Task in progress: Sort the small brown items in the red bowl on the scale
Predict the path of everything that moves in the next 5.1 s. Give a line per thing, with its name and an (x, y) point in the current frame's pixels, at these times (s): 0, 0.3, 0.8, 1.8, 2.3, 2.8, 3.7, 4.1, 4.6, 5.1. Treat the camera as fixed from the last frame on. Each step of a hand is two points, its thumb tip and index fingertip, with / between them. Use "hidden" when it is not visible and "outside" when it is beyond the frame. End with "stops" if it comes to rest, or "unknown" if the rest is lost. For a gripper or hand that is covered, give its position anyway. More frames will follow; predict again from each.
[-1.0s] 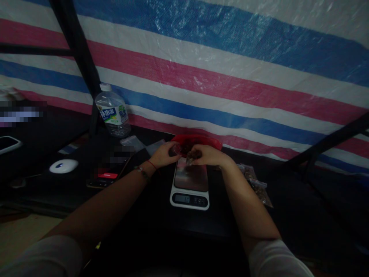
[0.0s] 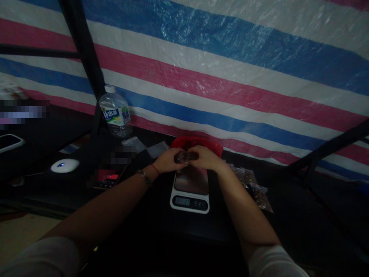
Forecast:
small clear plastic cup: (191, 155) (190, 152) (187, 149) (190, 168) (190, 168) (190, 168) (187, 158) (185, 154) (184, 151) (183, 151)
small zip bag with brown items: (180, 157) (180, 156) (179, 153) (177, 150) (178, 152) (179, 155) hidden hidden hidden hidden
left hand: (186, 165)/(186, 155) (187, 164)/(186, 153) (185, 158)/(184, 147) (184, 156)/(180, 142) (179, 160)/(182, 150) (179, 161)/(184, 155) unknown
right hand: (189, 162)/(187, 160) (186, 158)/(183, 147) (188, 155)/(184, 143) (195, 152)/(189, 150) (183, 155)/(181, 151) unknown

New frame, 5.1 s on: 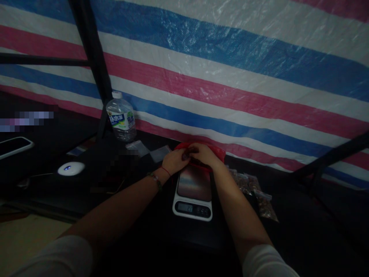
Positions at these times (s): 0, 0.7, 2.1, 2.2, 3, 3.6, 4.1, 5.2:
right hand: (192, 155)/(187, 151) (192, 152)/(186, 151) (192, 154)/(187, 153) (191, 156)/(186, 154) (191, 151)/(187, 151) (194, 150)/(191, 153) (194, 177)/(191, 175) (190, 157)/(187, 159)

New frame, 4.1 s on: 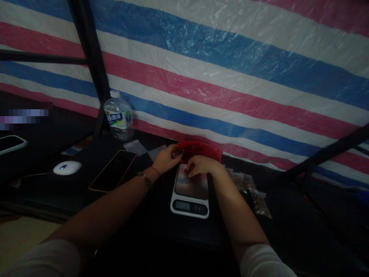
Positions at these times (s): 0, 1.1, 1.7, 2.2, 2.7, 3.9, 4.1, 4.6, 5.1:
small clear plastic cup: (178, 152) (183, 160) (184, 159) (186, 169) (190, 174) (190, 174) (190, 174) (192, 172) (192, 171)
left hand: (182, 156)/(180, 148) (187, 164)/(187, 159) (186, 164)/(188, 156) (188, 175)/(192, 162) (188, 167)/(190, 149) (183, 160)/(183, 150) (182, 159)/(181, 151) stops
right hand: (191, 176)/(188, 174) (187, 157)/(184, 158) (195, 150)/(191, 150) (198, 150)/(194, 150) (183, 163)/(180, 166) (193, 161)/(186, 156) (199, 179)/(187, 164) (195, 183)/(187, 173) unknown

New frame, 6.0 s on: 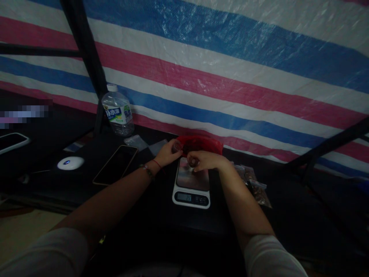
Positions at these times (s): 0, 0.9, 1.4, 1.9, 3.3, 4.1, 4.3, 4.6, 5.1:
small zip bag with brown items: (176, 146) (179, 148) (184, 154) (181, 151) stops
left hand: (181, 152)/(181, 146) (183, 154)/(183, 147) (188, 161)/(190, 148) (185, 156)/(185, 147) stops
right hand: (196, 171)/(189, 164) (192, 154)/(186, 152) (186, 156)/(183, 158) (198, 154)/(195, 153) (195, 166)/(191, 166) (194, 167)/(190, 163) (193, 173)/(190, 167) (195, 169)/(189, 166) (193, 151)/(187, 153)

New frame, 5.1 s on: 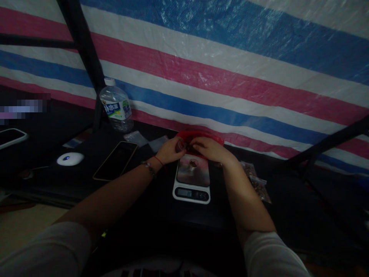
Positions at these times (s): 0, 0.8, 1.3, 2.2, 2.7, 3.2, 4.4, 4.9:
small clear plastic cup: (193, 164) (193, 164) (192, 160) (184, 141) (190, 161) stops
small zip bag with brown items: (180, 145) (183, 148) (178, 143) (178, 147) (169, 146) (178, 156) (184, 146) (184, 145)
left hand: (184, 151)/(184, 142) (186, 155)/(187, 144) (184, 149)/(182, 142) (186, 151)/(185, 142) (173, 137)/(177, 134) (177, 142)/(189, 149) (180, 139)/(179, 140) (180, 141)/(180, 142)
right hand: (193, 147)/(187, 149) (194, 149)/(190, 151) (193, 168)/(186, 160) (187, 146)/(182, 135) (195, 169)/(188, 160) (185, 149)/(183, 148) (191, 140)/(190, 141) (189, 141)/(189, 142)

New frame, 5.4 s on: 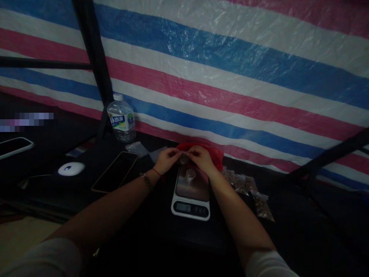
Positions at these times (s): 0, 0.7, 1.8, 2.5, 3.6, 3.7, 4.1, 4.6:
small zip bag with brown items: (184, 158) (184, 160) (259, 184) hidden (254, 196) stops
empty clear zip bag: hidden hidden (167, 152) (172, 148) (174, 163) (174, 164) (171, 169) (171, 169)
red plastic bowl: (198, 156) (198, 156) (198, 156) (198, 156) (198, 156) (198, 156) (199, 155) (200, 147)
left hand: (181, 153)/(181, 154) (183, 156)/(183, 157) (173, 158)/(166, 147) (178, 153)/(174, 138) (178, 170)/(182, 158) (177, 174)/(182, 160) (181, 151)/(177, 144) (186, 142)/(187, 141)
right hand: (188, 154)/(188, 155) (185, 156)/(184, 157) (266, 173)/(263, 174) (211, 158)/(205, 155) (201, 156)/(194, 156) (202, 160)/(195, 159) (210, 153)/(214, 142) (213, 148)/(212, 146)

